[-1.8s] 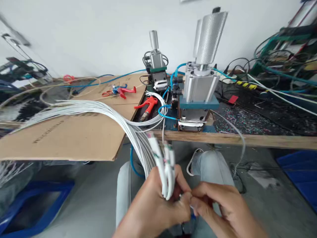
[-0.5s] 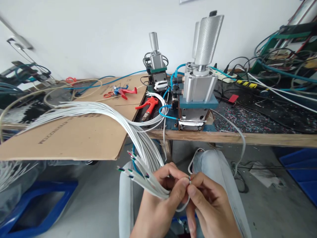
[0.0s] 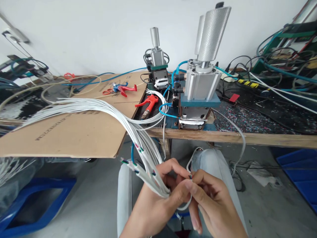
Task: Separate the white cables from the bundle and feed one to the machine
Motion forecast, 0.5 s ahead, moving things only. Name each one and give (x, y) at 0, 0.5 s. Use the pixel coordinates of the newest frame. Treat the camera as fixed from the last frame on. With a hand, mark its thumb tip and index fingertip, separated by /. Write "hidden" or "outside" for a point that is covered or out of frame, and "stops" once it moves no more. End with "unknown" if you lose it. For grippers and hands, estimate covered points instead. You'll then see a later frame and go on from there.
bundle of white cables: (143, 142) (139, 137)
left hand: (192, 176)/(186, 182) (191, 160)/(185, 174)
right hand: (188, 181)/(188, 199) (196, 191)/(182, 188)

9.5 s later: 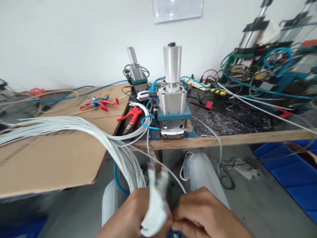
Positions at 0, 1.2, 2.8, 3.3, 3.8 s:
bundle of white cables: (125, 159) (120, 162) (121, 157) (121, 151) (122, 152)
single white cable: (179, 184) (164, 204) (161, 200) (173, 176) (173, 175)
left hand: (165, 227)/(165, 234) (164, 192)/(163, 205) (157, 177)/(155, 188) (154, 177)/(153, 182) (152, 182)/(153, 190)
right hand: (168, 222)/outside (164, 200)/(155, 210) (172, 206)/(155, 206) (184, 153)/(176, 148) (186, 146)/(176, 145)

